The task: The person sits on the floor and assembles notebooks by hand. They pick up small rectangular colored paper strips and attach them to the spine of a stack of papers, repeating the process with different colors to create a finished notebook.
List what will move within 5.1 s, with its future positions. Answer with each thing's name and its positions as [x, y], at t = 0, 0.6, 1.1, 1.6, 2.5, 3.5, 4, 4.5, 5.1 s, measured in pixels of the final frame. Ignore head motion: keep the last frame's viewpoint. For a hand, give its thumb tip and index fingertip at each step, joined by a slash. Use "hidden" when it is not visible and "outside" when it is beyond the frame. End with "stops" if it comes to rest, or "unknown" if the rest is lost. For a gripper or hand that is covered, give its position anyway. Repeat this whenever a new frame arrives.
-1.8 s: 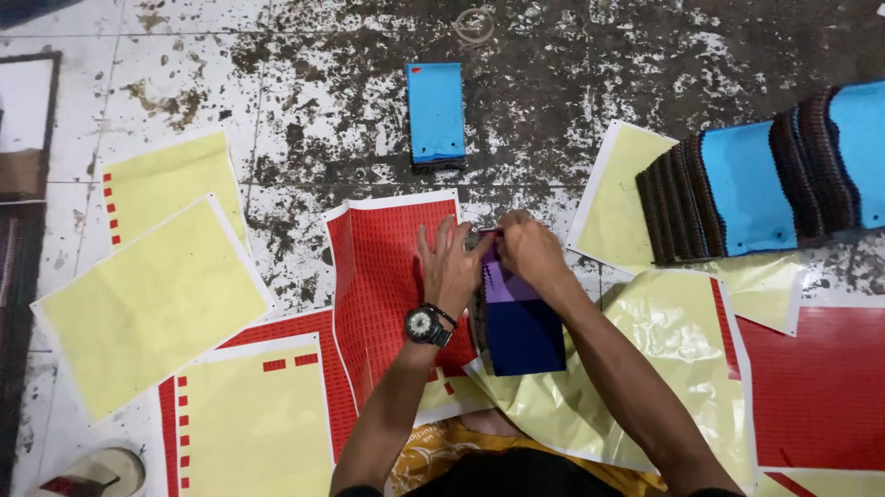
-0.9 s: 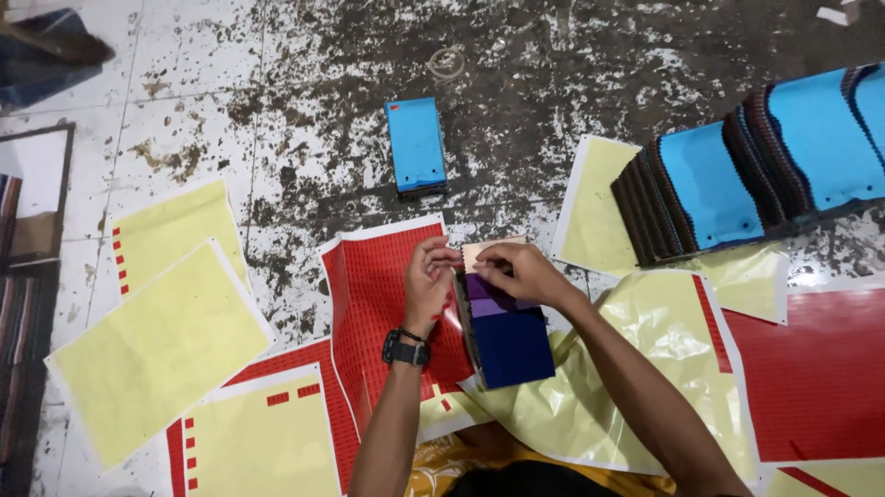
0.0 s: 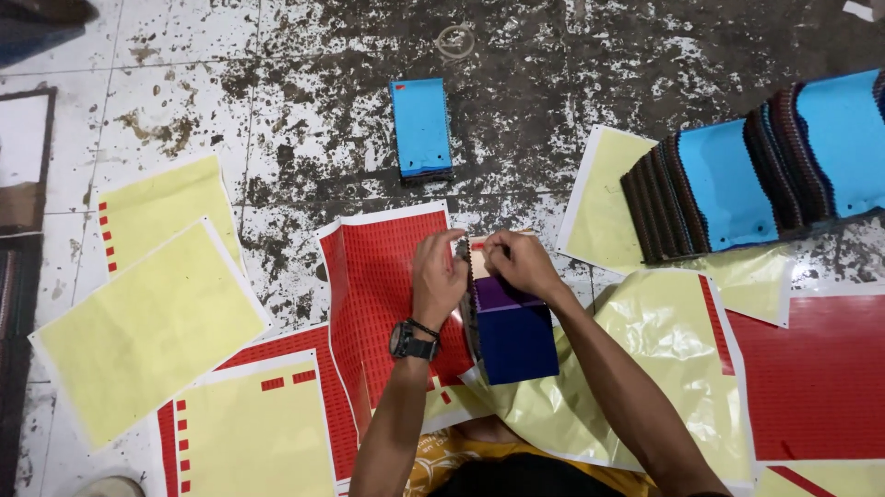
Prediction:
small red sticker: hidden hidden hidden hidden hidden hidden hidden [475, 269] [474, 247]
left hand: [456, 261]/[464, 232] [463, 263]/[477, 251] [448, 246]/[453, 231] [453, 233]/[463, 223] [456, 235]/[466, 226] [452, 267]/[470, 247] [444, 248]/[450, 232] [468, 237]/[471, 227] [454, 257]/[465, 250]
right hand: [488, 256]/[482, 254] [489, 256]/[493, 246] [492, 245]/[493, 243] [490, 266]/[480, 254] [484, 260]/[479, 254] [494, 242]/[492, 237] [497, 285]/[498, 276] [483, 273]/[478, 269] [483, 253]/[476, 250]

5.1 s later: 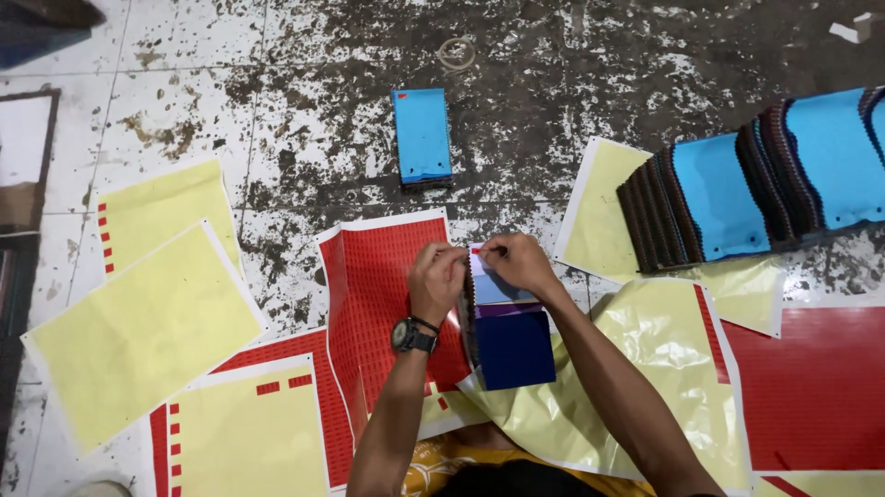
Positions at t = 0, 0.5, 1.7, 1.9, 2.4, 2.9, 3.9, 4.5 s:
small red sticker: hidden hidden hidden [474, 279] [483, 256] [477, 251] hidden hidden
small red sticker: hidden hidden hidden hidden hidden hidden [468, 291] [481, 253]
left hand: [456, 260]/[466, 254] [465, 265]/[472, 257] [454, 244]/[463, 227] [474, 235]/[486, 220] [455, 247]/[459, 229] [477, 256]/[468, 236] [456, 230]/[479, 228] [463, 251]/[471, 238]
right hand: [484, 257]/[478, 254] [490, 261]/[498, 248] [491, 299]/[493, 283] [484, 283]/[478, 278] [497, 258]/[490, 263] [484, 258]/[480, 259] [482, 295]/[476, 289] [493, 262]/[487, 260]

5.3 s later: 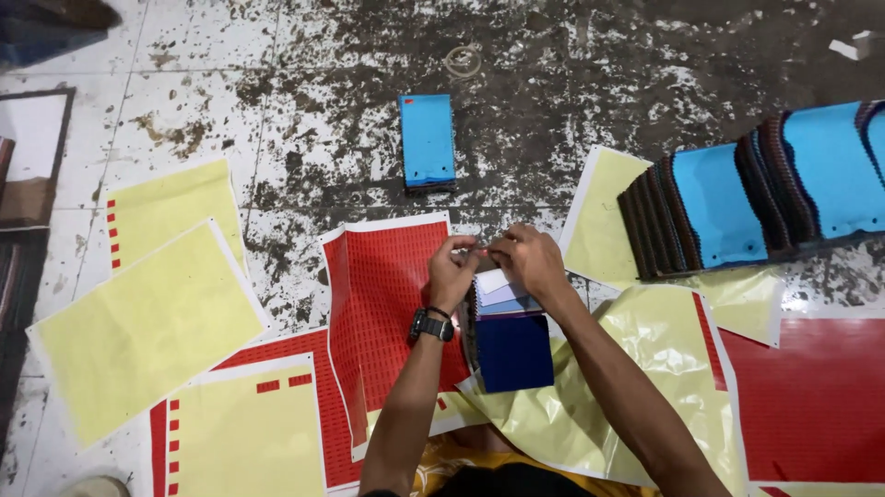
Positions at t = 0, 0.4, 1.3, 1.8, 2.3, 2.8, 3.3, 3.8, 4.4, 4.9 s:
multicolored fabric swatch stack: [510, 319] [508, 317] [509, 315] [508, 312] [505, 310] [511, 324] [490, 308] stops
crumpled yellow backing sheet with red sticker strip: [650, 385] [650, 385] [650, 385] [650, 385] [650, 385] [650, 385] [603, 378] [613, 369] [605, 368] [601, 366]
left hand: [479, 255]/[476, 241] [454, 247]/[475, 242] [460, 250]/[471, 246] [458, 252]/[469, 245] [482, 269]/[487, 255] [502, 279]/[507, 264] [694, 406]/[701, 373] [666, 403]/[690, 381] [686, 385]/[680, 382] [681, 383]/[684, 363]
right hand: [493, 253]/[494, 249] [501, 272]/[505, 268] [519, 301]/[490, 251] [508, 270]/[499, 248] [522, 366]/[510, 354] [540, 354]/[547, 330] [703, 395]/[705, 386] [677, 388]/[686, 384] [685, 391]/[698, 380] [674, 382]/[683, 381]

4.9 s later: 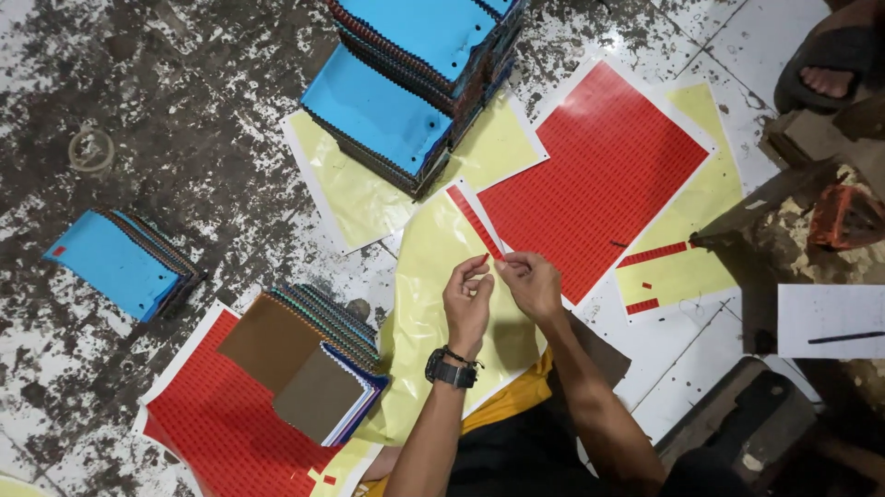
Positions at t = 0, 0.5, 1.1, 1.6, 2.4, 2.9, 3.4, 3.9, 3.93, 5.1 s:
small red sticker: hidden hidden hidden hidden hidden hidden [477, 277] [478, 277] [478, 277] [353, 323]
left hand: [490, 277]/[482, 257] [503, 278]/[484, 252] [493, 279]/[471, 251] [494, 280]/[466, 251] [491, 272]/[467, 245] [483, 275]/[459, 247] [443, 263]/[426, 238] [433, 266]/[421, 244] [433, 266]/[421, 244] [315, 327]/[351, 318]
right hand: [497, 269]/[505, 259] [524, 267]/[506, 270] [497, 262]/[504, 254] [490, 255]/[502, 245] [512, 255]/[494, 259] [492, 250]/[500, 245] [485, 282]/[486, 282] [488, 250]/[499, 240] [487, 250]/[497, 241] [370, 317]/[363, 311]

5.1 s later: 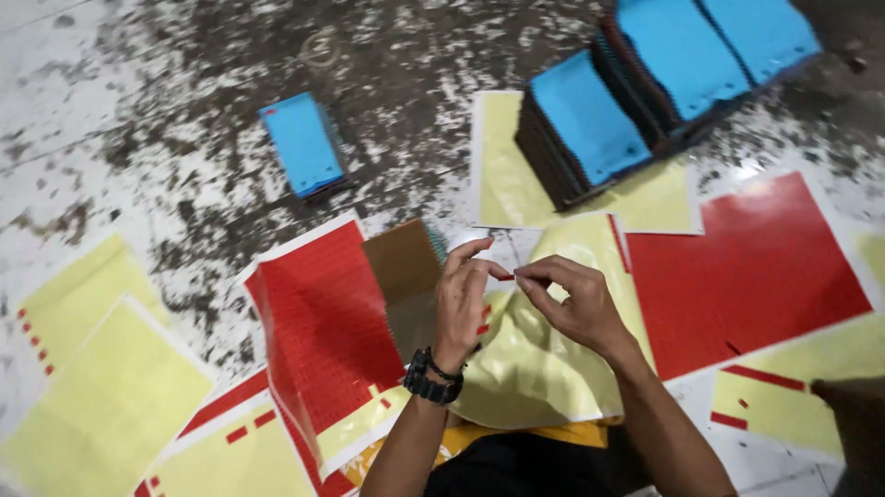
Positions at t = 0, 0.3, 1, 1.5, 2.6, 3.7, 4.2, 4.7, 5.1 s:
multicolored fabric swatch stack: [412, 287] [412, 287] [423, 301] [431, 303] [423, 302] [435, 299] [433, 299] [432, 299] [423, 303]
small red sticker: [506, 277] [456, 289] [370, 252] [374, 248] hidden hidden hidden hidden hidden
left hand: [481, 264]/[506, 273] [429, 277]/[455, 284] [357, 276]/[359, 268] [367, 270]/[371, 255] [360, 281]/[352, 244] [370, 269]/[376, 255] [362, 271]/[365, 250] [346, 272]/[344, 257] [348, 272]/[345, 252]
right hand: [520, 281]/[517, 273] [470, 292]/[465, 289] [377, 251]/[374, 250] [385, 256]/[383, 252] [382, 266]/[384, 255] [391, 255]/[391, 251] [393, 243]/[392, 237] [384, 242]/[394, 243] [390, 288]/[390, 274]

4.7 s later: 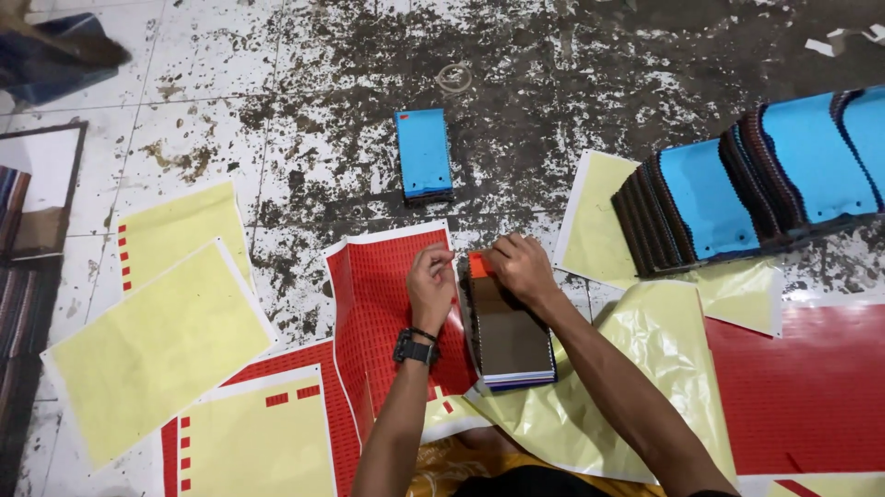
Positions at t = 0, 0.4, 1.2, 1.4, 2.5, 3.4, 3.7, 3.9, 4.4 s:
left hand: [447, 271]/[450, 257] [451, 271]/[456, 252] [466, 277]/[471, 252] [462, 275]/[469, 253] [448, 274]/[459, 248] [455, 276]/[463, 256] [460, 280]/[474, 265] stops
right hand: [485, 255]/[491, 258] [488, 296]/[489, 284] [489, 274]/[487, 271] [491, 268]/[487, 268] [490, 256]/[493, 258] [487, 265]/[485, 265] [484, 265]/[481, 267] [483, 271]/[481, 268] [489, 257]/[493, 257]

